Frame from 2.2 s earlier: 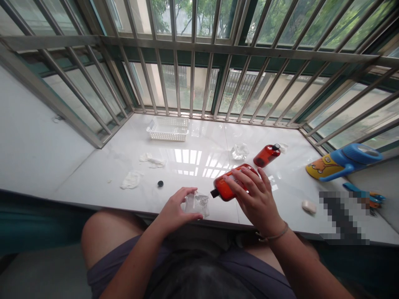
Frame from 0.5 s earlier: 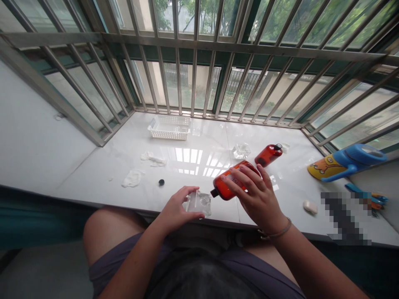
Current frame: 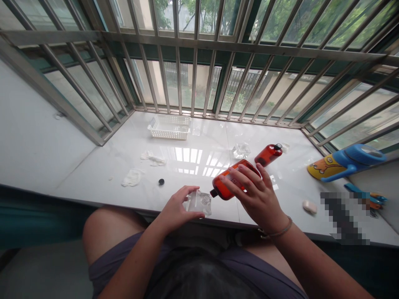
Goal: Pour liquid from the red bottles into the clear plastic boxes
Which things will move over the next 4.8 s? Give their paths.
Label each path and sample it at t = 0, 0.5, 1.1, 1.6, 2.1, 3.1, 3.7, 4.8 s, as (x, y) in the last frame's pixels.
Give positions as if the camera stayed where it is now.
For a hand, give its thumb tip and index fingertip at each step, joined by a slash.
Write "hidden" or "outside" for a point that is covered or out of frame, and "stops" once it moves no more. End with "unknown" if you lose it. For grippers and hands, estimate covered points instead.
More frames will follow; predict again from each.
red bottle: (234, 179) (234, 180) (234, 177) (234, 176) (234, 173) (234, 170) (233, 171) (232, 189)
clear plastic box: (199, 203) (200, 202) (202, 201) (204, 200) (205, 200) (208, 198) (208, 197) (197, 193)
left hand: (204, 215)/(200, 189) (205, 216)/(201, 189) (206, 214)/(202, 188) (207, 213)/(202, 188) (209, 213)/(203, 187) (212, 212)/(204, 186) (212, 211)/(204, 186) (200, 201)/(195, 182)
right hand: (238, 184)/(222, 180) (236, 185)/(220, 181) (236, 184)/(218, 181) (234, 181)/(219, 180) (235, 180)/(218, 181) (233, 178)/(212, 185) (231, 179)/(213, 182) (226, 196)/(238, 180)

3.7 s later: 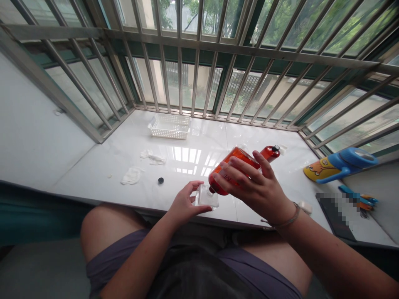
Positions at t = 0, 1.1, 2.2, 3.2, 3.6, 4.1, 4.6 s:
red bottle: (233, 170) (231, 189) (238, 187) stops
clear plastic box: (208, 196) (196, 192) stops
black bottle cap: (160, 180) (160, 180) (174, 177) (241, 182) stops
left hand: (212, 210)/(203, 185) (200, 200)/(194, 181) (178, 177)/(172, 171) (241, 195)/(242, 178) (240, 196)/(239, 177) (240, 196)/(240, 177) (241, 201)/(238, 177)
right hand: (231, 178)/(214, 181) (224, 195)/(237, 180) (238, 208)/(239, 197) (243, 185)/(236, 177) (246, 188)/(250, 188) (246, 192)/(251, 182) (239, 189)/(239, 179)

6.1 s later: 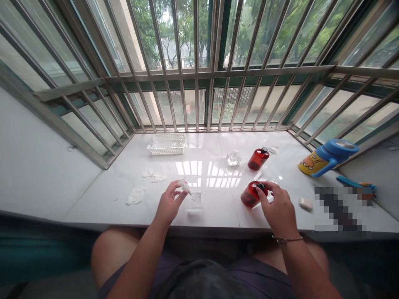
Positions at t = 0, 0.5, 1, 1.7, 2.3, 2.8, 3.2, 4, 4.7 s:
red bottle: (253, 194) (254, 194) (253, 193) (253, 193) (253, 193) (253, 193) (253, 193) (255, 192) (276, 170)
clear plastic box: (195, 203) (195, 203) (195, 200) (202, 204) (205, 204) (204, 205) (204, 205) (221, 189) (240, 173)
black bottle cap: (261, 187) (261, 187) (261, 187) (261, 187) (261, 187) (261, 187) (261, 187) (263, 184) (286, 163)
small translucent stopper: (185, 185) (190, 191) (195, 196) (202, 201) (205, 202) (204, 202) (204, 202) (222, 186) (241, 169)
left hand: (186, 190)/(187, 185) (191, 196)/(191, 191) (199, 207)/(195, 190) (210, 211)/(202, 193) (212, 213)/(202, 193) (211, 213)/(202, 193) (210, 212)/(202, 193) (229, 196)/(221, 182) (236, 157)/(230, 149)
right hand: (259, 190)/(262, 183) (259, 190)/(262, 183) (259, 191)/(264, 183) (207, 204)/(204, 200) (207, 214)/(216, 201) (208, 215)/(216, 198) (209, 212)/(216, 195) (250, 190)/(253, 178) (270, 169)/(273, 160)

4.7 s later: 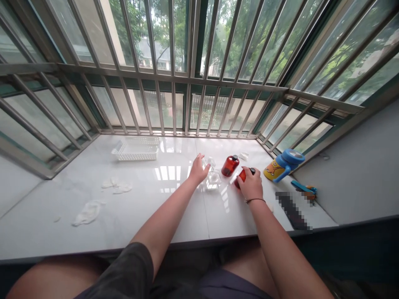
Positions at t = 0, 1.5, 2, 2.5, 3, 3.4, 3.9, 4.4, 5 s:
red bottle: (244, 178) (236, 169) (235, 178) (231, 175) stops
red bottle: (230, 165) (230, 165) (207, 161) (174, 191) (172, 200) (179, 198) (182, 198) (184, 198) (184, 201)
clear plastic box: (208, 164) hidden (137, 192) stops
black bottle cap: (252, 171) (242, 161) (242, 170) (237, 167) stops
black bottle cap: (235, 159) (235, 159) (209, 153) (173, 184) (168, 196) (177, 195) (176, 193) (199, 194) (224, 201)
small translucent stopper: (208, 159) hidden (135, 187) stops
left hand: (209, 165)/(204, 156) (159, 173)/(154, 160) (214, 159)/(210, 146) (179, 191)/(179, 181) (177, 201)/(176, 193) (188, 203)/(178, 193) (187, 202)/(174, 192) (189, 213)/(177, 186) (139, 185)/(133, 179)
right hand: (239, 176)/(242, 168) (232, 167)/(233, 159) (232, 177)/(232, 169) (227, 175)/(227, 166) (232, 176)/(235, 166) (177, 204)/(179, 191) (174, 198)/(174, 190) (195, 197)/(198, 192) (220, 198)/(222, 200)

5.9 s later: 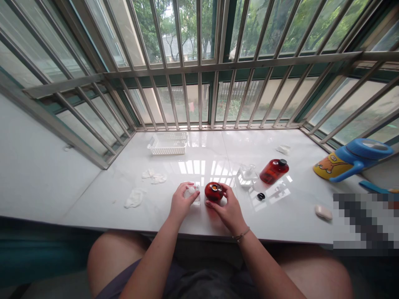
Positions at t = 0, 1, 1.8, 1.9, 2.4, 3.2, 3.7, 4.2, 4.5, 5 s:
red bottle: (214, 194) (231, 204) stops
left hand: (198, 191)/(194, 188) (198, 192)/(197, 189) (198, 194)/(199, 189) (197, 193)/(198, 191) (200, 195)/(193, 185) (200, 194)/(193, 190) (195, 195)/(195, 189) (194, 190)/(193, 185) (194, 189)/(193, 184) (187, 190)/(186, 182)
right hand: (207, 201)/(217, 185) (224, 210)/(236, 195) stops

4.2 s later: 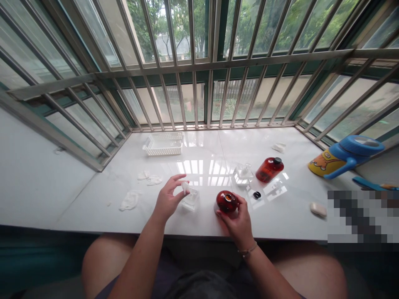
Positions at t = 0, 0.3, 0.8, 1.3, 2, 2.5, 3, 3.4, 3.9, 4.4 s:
red bottle: (226, 203) (227, 203) (226, 204) (225, 204) (224, 204) (222, 203) (209, 194) stops
clear plastic box: (191, 199) (191, 199) (191, 199) (191, 199) (191, 199) (191, 199) (187, 202) (185, 210) (205, 217) (227, 215)
small translucent stopper: (186, 189) (186, 188) (179, 190) hidden hidden (148, 177) stops
left hand: (189, 191)/(189, 186) (189, 190)/(189, 185) (182, 191)/(181, 183) (135, 195)/(135, 192) (154, 182)/(158, 175) (186, 207)/(182, 183) (191, 213)/(188, 191) (193, 223)/(184, 200) (214, 237)/(205, 204) (200, 211)/(197, 186)
right hand: (220, 210)/(233, 195) (219, 210)/(233, 194) (220, 210)/(232, 195) (220, 210)/(233, 195) (219, 210)/(232, 195) (219, 210)/(230, 194) (207, 203)/(214, 182) (207, 229)/(212, 208) (203, 238)/(211, 202) (220, 230)/(228, 201)

